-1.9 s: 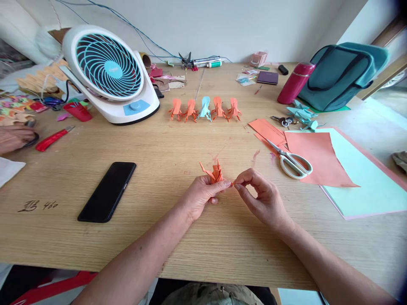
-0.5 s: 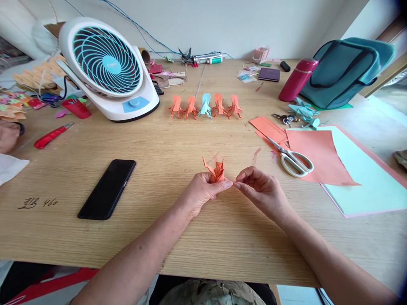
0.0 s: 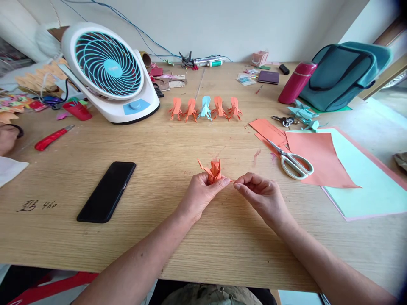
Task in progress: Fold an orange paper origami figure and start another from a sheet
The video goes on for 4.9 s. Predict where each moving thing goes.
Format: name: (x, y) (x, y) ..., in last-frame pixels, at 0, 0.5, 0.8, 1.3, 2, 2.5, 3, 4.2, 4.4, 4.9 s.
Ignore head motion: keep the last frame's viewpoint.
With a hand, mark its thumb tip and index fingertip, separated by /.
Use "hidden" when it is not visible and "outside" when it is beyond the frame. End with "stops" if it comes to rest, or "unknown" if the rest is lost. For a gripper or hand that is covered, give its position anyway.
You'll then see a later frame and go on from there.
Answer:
left hand: (233, 179)/(225, 187) (232, 180)/(226, 188) (234, 181)/(226, 190) (236, 183)/(231, 188) (237, 183)/(233, 189) (238, 183)/(236, 185) (241, 183)/(236, 186) (242, 185)/(238, 188) (239, 185)/(236, 189) (236, 182)/(232, 189)
right hand: (235, 183)/(237, 188) (237, 181)/(236, 178) (235, 185)/(237, 186) stops

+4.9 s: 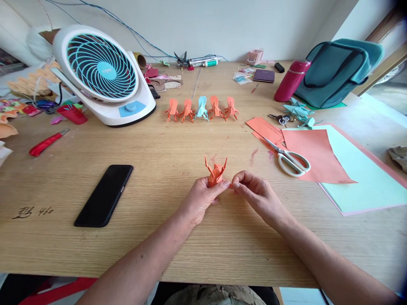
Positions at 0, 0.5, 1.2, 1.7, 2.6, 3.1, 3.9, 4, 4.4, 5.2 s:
orange paper origami figure: (216, 175) (215, 174) (213, 178) (213, 180) (210, 179) (222, 174) (218, 184) (218, 184) (220, 186) (224, 190)
left hand: (234, 181)/(230, 189) (233, 179)/(229, 186) (234, 185)/(228, 187) (232, 187)/(227, 189) (231, 186)/(225, 188) (215, 175)/(215, 158) (224, 185)/(229, 187) (224, 185)/(229, 188) (229, 187)/(232, 192) (231, 189)/(235, 193)
right hand: (232, 182)/(234, 188) (234, 179)/(236, 188) (233, 185)/(233, 188) (231, 186)/(233, 189) (230, 186)/(231, 190) (238, 178)/(241, 184) (235, 183)/(238, 190) (235, 183)/(237, 191) (235, 182)/(237, 182) (236, 190)/(235, 179)

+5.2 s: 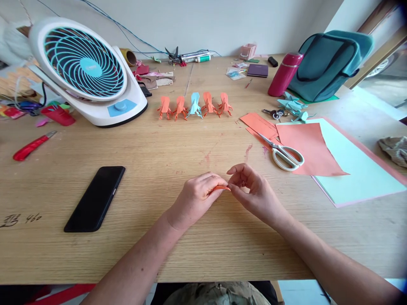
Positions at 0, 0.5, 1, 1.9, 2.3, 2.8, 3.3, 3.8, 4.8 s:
orange paper origami figure: (218, 188) (211, 186) (206, 181) (207, 182) (206, 182) (206, 180) (210, 183) stops
left hand: (224, 186)/(229, 191) (222, 184)/(225, 189) (223, 182)/(223, 185) (226, 181)/(225, 185) (227, 181)/(225, 184) (224, 180)/(225, 181) (225, 184)/(226, 183) (226, 183)/(226, 187) (224, 184)/(222, 184)
right hand: (230, 187)/(229, 176) (232, 183)/(228, 174) (229, 185)/(228, 186) (229, 184)/(230, 187) (229, 184)/(230, 188) (234, 180)/(233, 185) (236, 181)/(234, 185) (234, 182)/(232, 186) (232, 181)/(232, 186)

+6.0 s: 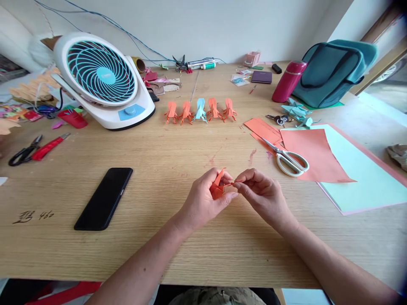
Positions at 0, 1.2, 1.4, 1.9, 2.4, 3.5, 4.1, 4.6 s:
orange paper origami figure: (218, 186) (225, 187) (226, 189) (226, 191) (225, 190) (236, 187) stops
left hand: (234, 193)/(231, 185) (229, 181)/(226, 175) (230, 183)/(228, 177) (231, 183)/(227, 186) (230, 185)/(223, 191) (226, 179)/(229, 173) (229, 185)/(227, 182) (225, 187)/(226, 184)

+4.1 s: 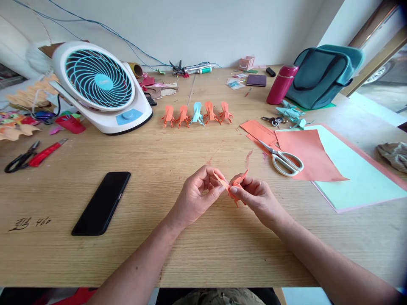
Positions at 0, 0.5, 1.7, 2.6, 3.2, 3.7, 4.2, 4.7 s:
orange paper origami figure: (232, 186) (232, 187) (233, 190) (232, 198) (223, 194) (227, 187) (228, 194) (214, 180)
left hand: (225, 186)/(223, 183) (221, 188)/(222, 185) (221, 185)/(224, 188) (235, 200)/(226, 182) (231, 191)/(224, 181) (227, 182)/(224, 178) (232, 198)/(229, 201) (222, 182)/(217, 182)
right hand: (229, 188)/(233, 194) (227, 190)/(230, 194) (230, 185)/(231, 193) (230, 195)/(230, 195) (230, 195)/(222, 192) (238, 187)/(229, 190) (233, 197)/(232, 203) (230, 192)/(227, 175)

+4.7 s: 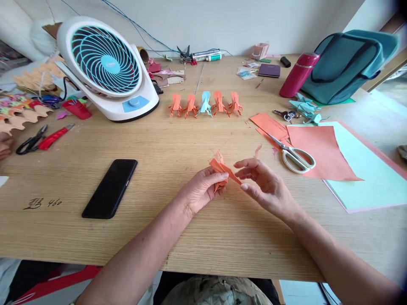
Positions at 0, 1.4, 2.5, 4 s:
orange paper origami figure: (223, 172) (221, 177) (225, 177) (228, 178)
left hand: (231, 174)/(226, 174) (232, 172)/(226, 178) (240, 177)/(240, 179) (245, 181)/(240, 183)
right hand: (240, 185)/(237, 167) (242, 183)/(233, 179) (246, 185)/(242, 185) (245, 179)/(240, 177)

